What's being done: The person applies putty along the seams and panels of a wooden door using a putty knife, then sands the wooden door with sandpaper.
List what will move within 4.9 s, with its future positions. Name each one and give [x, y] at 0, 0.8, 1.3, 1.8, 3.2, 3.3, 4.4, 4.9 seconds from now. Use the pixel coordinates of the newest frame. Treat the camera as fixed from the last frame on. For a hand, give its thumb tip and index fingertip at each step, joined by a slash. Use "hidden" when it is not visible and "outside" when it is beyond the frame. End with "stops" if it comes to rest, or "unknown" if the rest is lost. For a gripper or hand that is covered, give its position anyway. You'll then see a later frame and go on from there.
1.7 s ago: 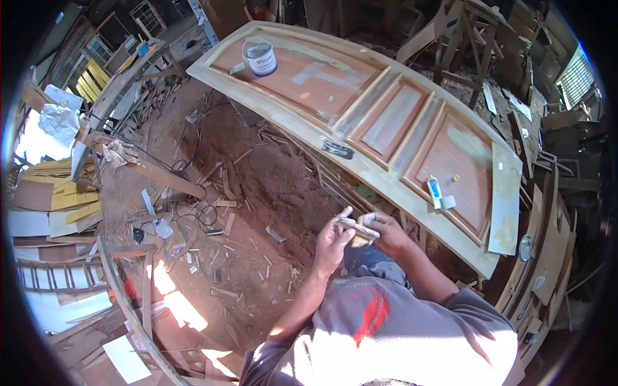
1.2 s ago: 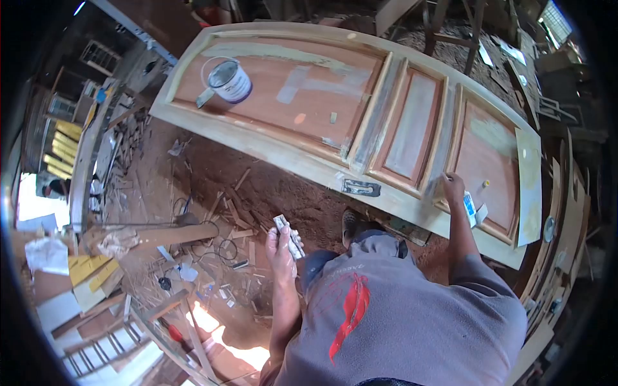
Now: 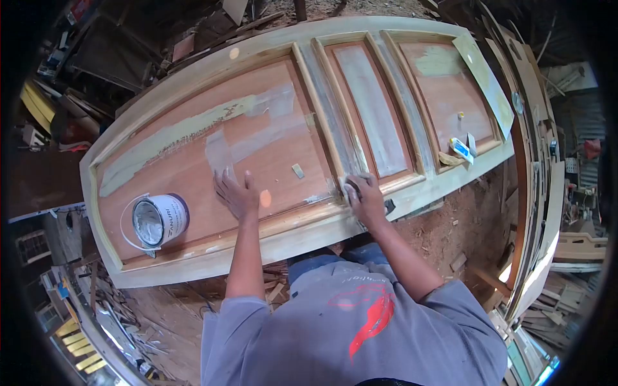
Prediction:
folded gray sandpaper: [349, 192] [326, 159] [303, 95] [296, 70] [291, 50] [294, 59] [291, 46] [296, 58]
right hand: [351, 187]/[352, 176] [329, 156]/[330, 131] [307, 90]/[307, 70] [300, 67]/[299, 48] [293, 49]/[296, 34] [296, 54]/[298, 39] [292, 46]/[295, 34] [296, 56]/[299, 42]

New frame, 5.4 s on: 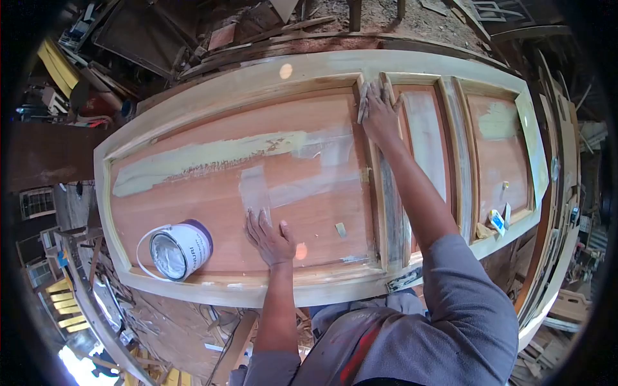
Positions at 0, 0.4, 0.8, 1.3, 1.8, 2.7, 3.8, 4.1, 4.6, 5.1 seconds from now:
folded gray sandpaper: [363, 104] [364, 101] [367, 105] [357, 91] [355, 89] [358, 100] [376, 235] [370, 175] [370, 154] [382, 236]
right hand: [364, 101]/[369, 83] [364, 96]/[368, 78] [368, 105]/[370, 86] [363, 90]/[367, 72] [359, 88]/[363, 69] [364, 101]/[369, 79] [382, 234]/[388, 210] [376, 176]/[380, 152] [377, 162]/[380, 136] [384, 234]/[389, 212]

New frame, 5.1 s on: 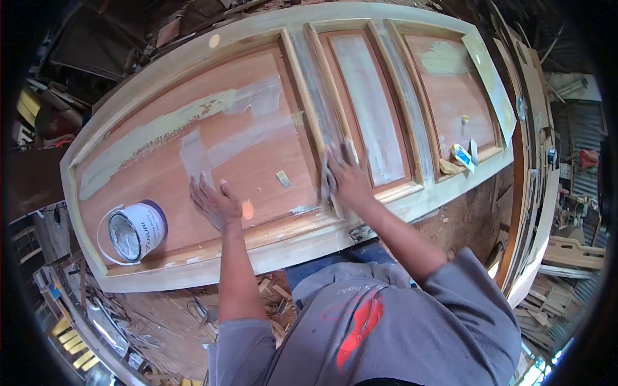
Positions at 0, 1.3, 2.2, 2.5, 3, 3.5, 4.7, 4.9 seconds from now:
folded gray sandpaper: [326, 178] [326, 185] [332, 152] [349, 189] [346, 201] [339, 177] [339, 182] [341, 191]
right hand: [329, 176]/[330, 151] [328, 180]/[331, 163] [336, 157]/[324, 143] [350, 188]/[350, 178] [341, 198]/[343, 190] [337, 180]/[336, 173] [339, 179]/[333, 170] [343, 196]/[337, 187]

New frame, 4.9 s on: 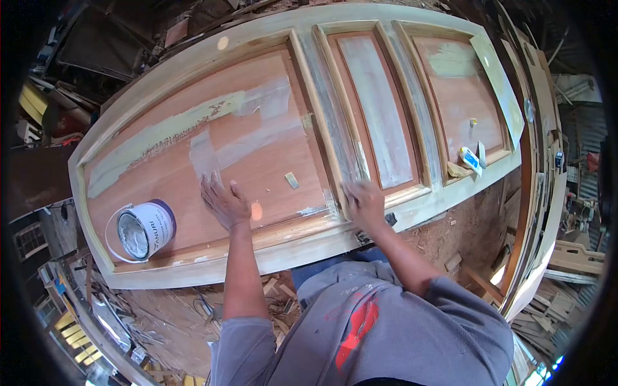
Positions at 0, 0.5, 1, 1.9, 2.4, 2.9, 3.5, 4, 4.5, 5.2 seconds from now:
folded gray sandpaper: [349, 193] [345, 177] [329, 125] [303, 45] [295, 29] [298, 39] [306, 62] [313, 83] [350, 200] [348, 187]
right hand: [351, 198]/[345, 189] [344, 174]/[338, 165] [325, 115]/[321, 110] [301, 44]/[301, 42] [296, 29]/[298, 30] [295, 33]/[297, 34] [306, 59]/[306, 59] [315, 88]/[314, 83] [350, 199]/[349, 189] [348, 186]/[345, 177]

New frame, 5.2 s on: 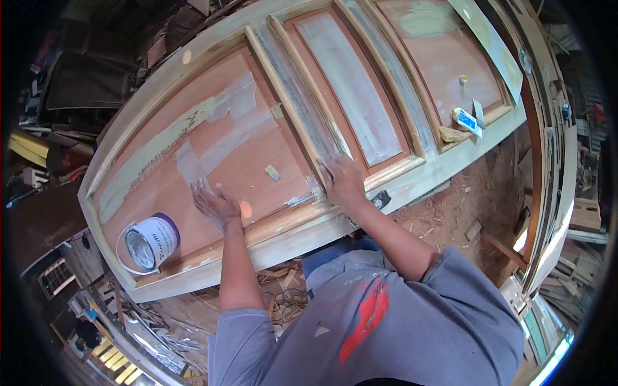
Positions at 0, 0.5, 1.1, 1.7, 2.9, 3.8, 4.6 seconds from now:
folded gray sandpaper: [326, 171] [365, 206] [347, 203] [341, 196] [326, 165] [270, 58] [271, 58]
right hand: [326, 170]/[322, 161] [363, 202]/[363, 192] [349, 205]/[347, 197] [342, 196]/[339, 188] [325, 163]/[323, 159] [266, 53]/[271, 53] [273, 57]/[269, 53]

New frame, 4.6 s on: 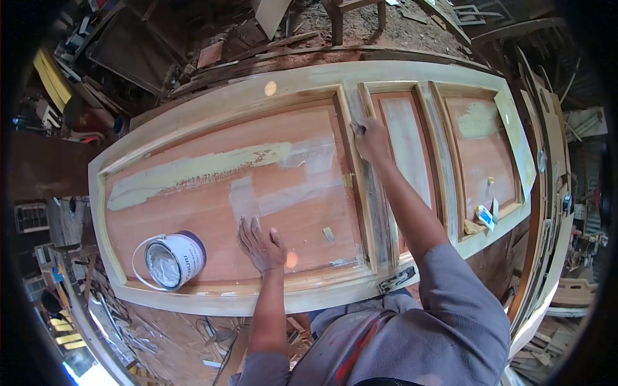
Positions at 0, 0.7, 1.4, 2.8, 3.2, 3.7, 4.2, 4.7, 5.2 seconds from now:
folded gray sandpaper: [357, 128] [346, 84] [345, 82] [382, 267] [383, 265] [384, 273] [382, 277] [376, 262] [377, 277]
right hand: [360, 129]/[357, 123] [346, 86]/[346, 84] [344, 80]/[343, 77] [381, 267]/[379, 260] [383, 266]/[381, 259] [384, 275]/[381, 267] [384, 282]/[377, 271] [382, 262]/[371, 254] [383, 277]/[371, 271]

